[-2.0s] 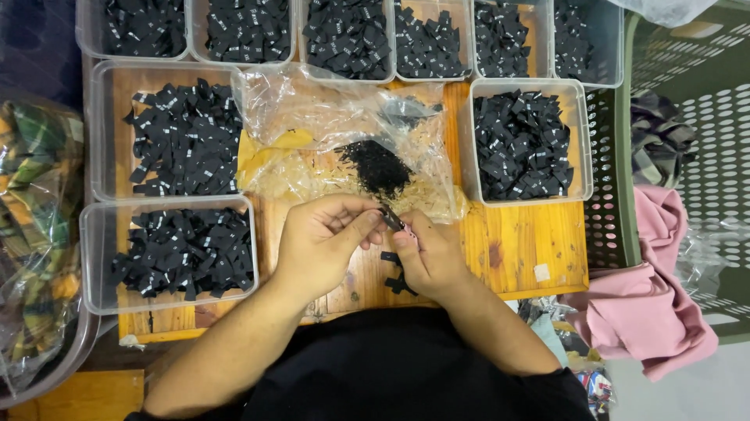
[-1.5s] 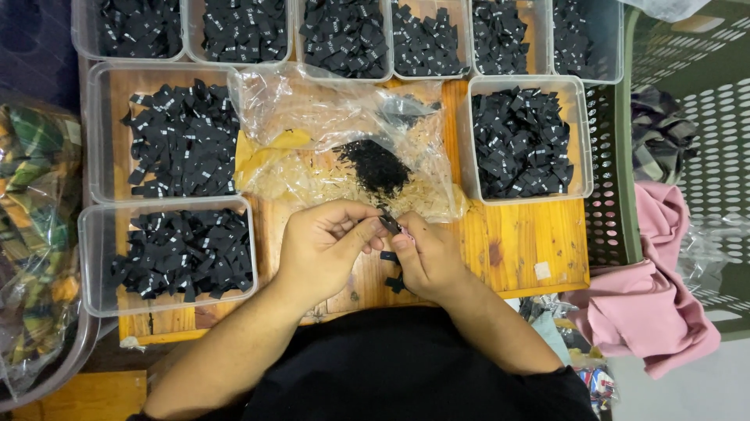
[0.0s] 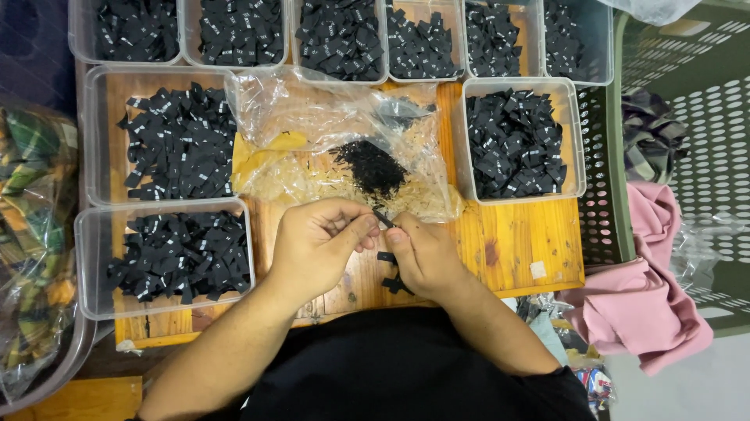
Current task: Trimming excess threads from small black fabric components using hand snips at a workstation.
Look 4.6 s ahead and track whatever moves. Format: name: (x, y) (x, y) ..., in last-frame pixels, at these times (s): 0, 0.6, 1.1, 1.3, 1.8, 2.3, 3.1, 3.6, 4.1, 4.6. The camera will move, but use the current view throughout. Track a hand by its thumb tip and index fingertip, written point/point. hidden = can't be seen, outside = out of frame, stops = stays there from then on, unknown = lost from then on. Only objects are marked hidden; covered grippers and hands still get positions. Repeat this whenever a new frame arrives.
thread snips with pink-wrapped handle: (388, 222) (420, 225) (415, 225) (417, 225) (416, 222) (433, 216) (429, 216) (428, 217) (429, 217) (413, 221)
small black fabric label: (376, 212) (379, 206) (386, 209) (389, 209) (384, 211) (380, 205) (381, 209) (389, 215) (392, 216) (384, 210)
left hand: (371, 219)/(376, 215) (375, 212)/(381, 202) (383, 208)/(386, 199) (387, 211)/(390, 200) (382, 213)/(378, 187) (372, 207)/(372, 188) (371, 210)/(372, 194) (383, 219)/(384, 205) (384, 220)/(385, 208) (378, 214)/(383, 207)
right hand: (397, 228)/(392, 239) (395, 225)/(400, 222) (385, 225)/(390, 208) (389, 220)/(391, 213) (387, 222)/(388, 215) (406, 209)/(405, 207) (409, 209)/(405, 211) (402, 215)/(401, 210) (402, 219)/(400, 212) (414, 223)/(391, 224)

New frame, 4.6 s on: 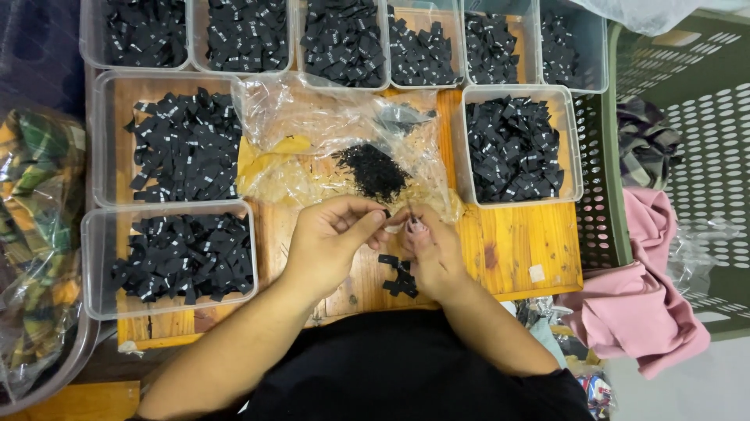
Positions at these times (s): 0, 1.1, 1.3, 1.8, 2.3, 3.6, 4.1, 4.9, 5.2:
thread snips with pink-wrapped handle: (414, 223) (394, 228) stops
right hand: (415, 225)/(392, 227) (408, 228)/(390, 243) (408, 229)/(391, 244) (406, 231)/(389, 241) (407, 232)/(391, 242) (405, 233)/(390, 245) stops

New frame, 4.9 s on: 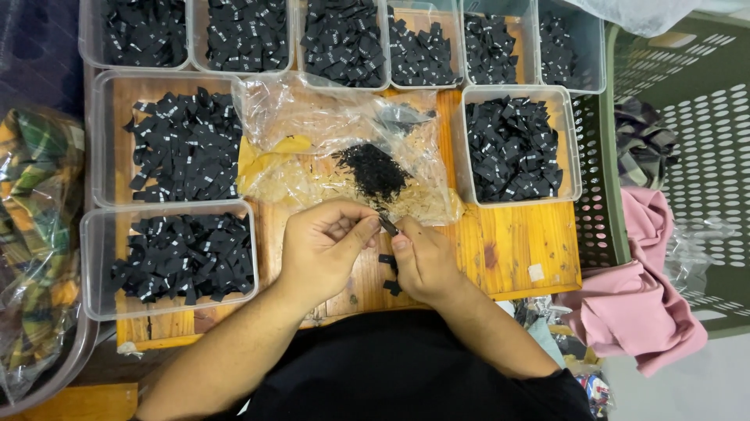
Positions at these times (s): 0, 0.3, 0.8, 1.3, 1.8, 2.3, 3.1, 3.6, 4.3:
thread snips with pink-wrapped handle: (390, 227) (390, 227) (390, 227) (393, 223) (489, 344) (473, 355) (396, 229) (393, 228) (441, 219)
right hand: (403, 231)/(391, 239) (402, 233)/(390, 238) (403, 231)/(392, 242) (408, 226)/(397, 246) (507, 381)/(521, 381) (507, 411)/(499, 413) (399, 237)/(399, 238) (402, 233)/(399, 240) (407, 217)/(406, 209)

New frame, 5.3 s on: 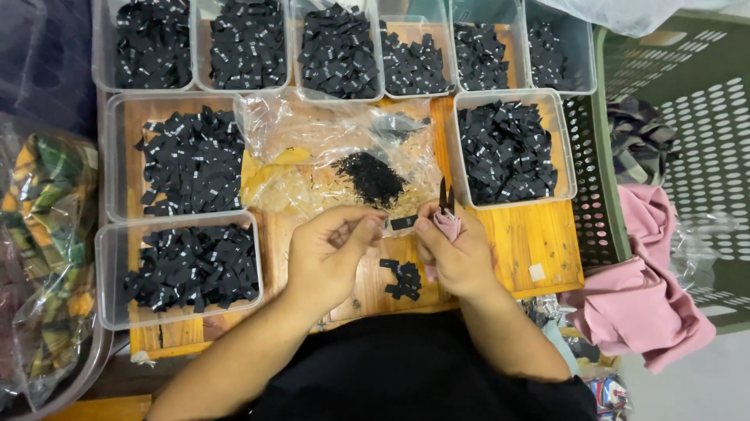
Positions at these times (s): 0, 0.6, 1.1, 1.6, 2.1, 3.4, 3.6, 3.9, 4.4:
thread snips with pink-wrapped handle: (445, 215) (464, 236) (420, 277) (462, 244) (455, 252) (443, 244) (435, 236) (431, 227) (427, 224)
small black fabric label: (403, 222) (368, 167) hidden hidden hidden hidden hidden hidden hidden
small black fabric label: hidden hidden hidden hidden (397, 265) (390, 235) (384, 227) (391, 229) (387, 220)
left hand: (372, 222)/(379, 211) (415, 151)/(410, 161) (424, 64)/(394, 64) (416, 219)/(439, 199) (389, 263)/(391, 261) (384, 243)/(391, 230) (379, 232)/(385, 222) (384, 233)/(392, 223) (385, 225)/(388, 212)
right hand: (420, 220)/(415, 221) (444, 247)/(437, 225) (403, 301)/(393, 254) (446, 253)/(440, 223) (432, 260)/(434, 231) (426, 248)/(414, 239) (415, 235)/(408, 229) (399, 230)/(399, 220) (415, 225)/(400, 222)

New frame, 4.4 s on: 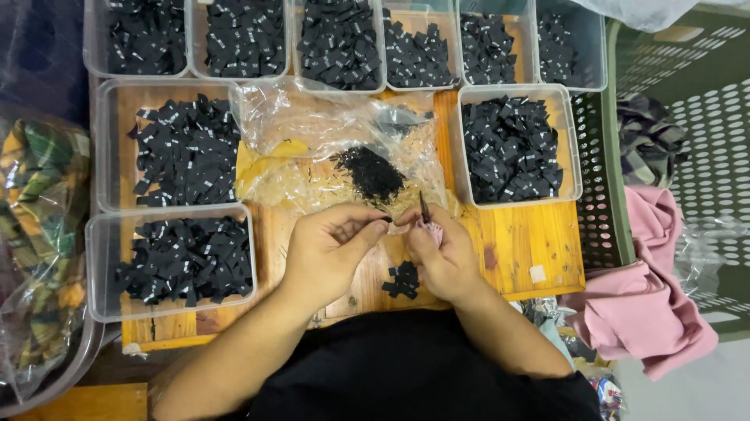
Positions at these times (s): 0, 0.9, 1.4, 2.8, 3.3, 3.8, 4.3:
thread snips with pink-wrapped handle: (428, 223) (390, 228) (389, 228) (388, 228) (411, 229) stops
small black fabric label: (387, 219) (378, 215) (378, 215) (376, 218) (363, 208) (356, 207) (365, 215)
left hand: (384, 223)/(387, 210) (372, 219)/(374, 211) (375, 221)/(375, 217) (374, 221)/(374, 221) (363, 213)/(363, 200) (361, 216)/(357, 196) (361, 217)/(356, 207)
right hand: (415, 224)/(400, 220) (401, 233)/(393, 244) (401, 236)/(392, 245) (400, 234)/(390, 245) (423, 227)/(404, 250) stops

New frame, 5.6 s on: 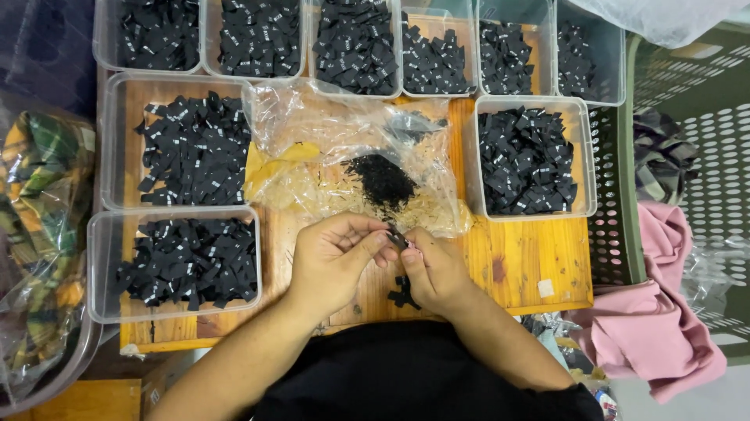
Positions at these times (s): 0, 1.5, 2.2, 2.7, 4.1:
thread snips with pink-wrapped handle: (398, 240) (399, 242) (397, 243) (401, 234) (441, 237)
left hand: (383, 236)/(386, 227) (386, 239)/(388, 232) (385, 240)/(385, 237) (381, 232)/(385, 228) (388, 248)/(396, 211)
right hand: (409, 247)/(400, 253) (410, 247)/(402, 257) (408, 249)/(404, 259) (414, 238)/(408, 257) (407, 230)/(411, 222)

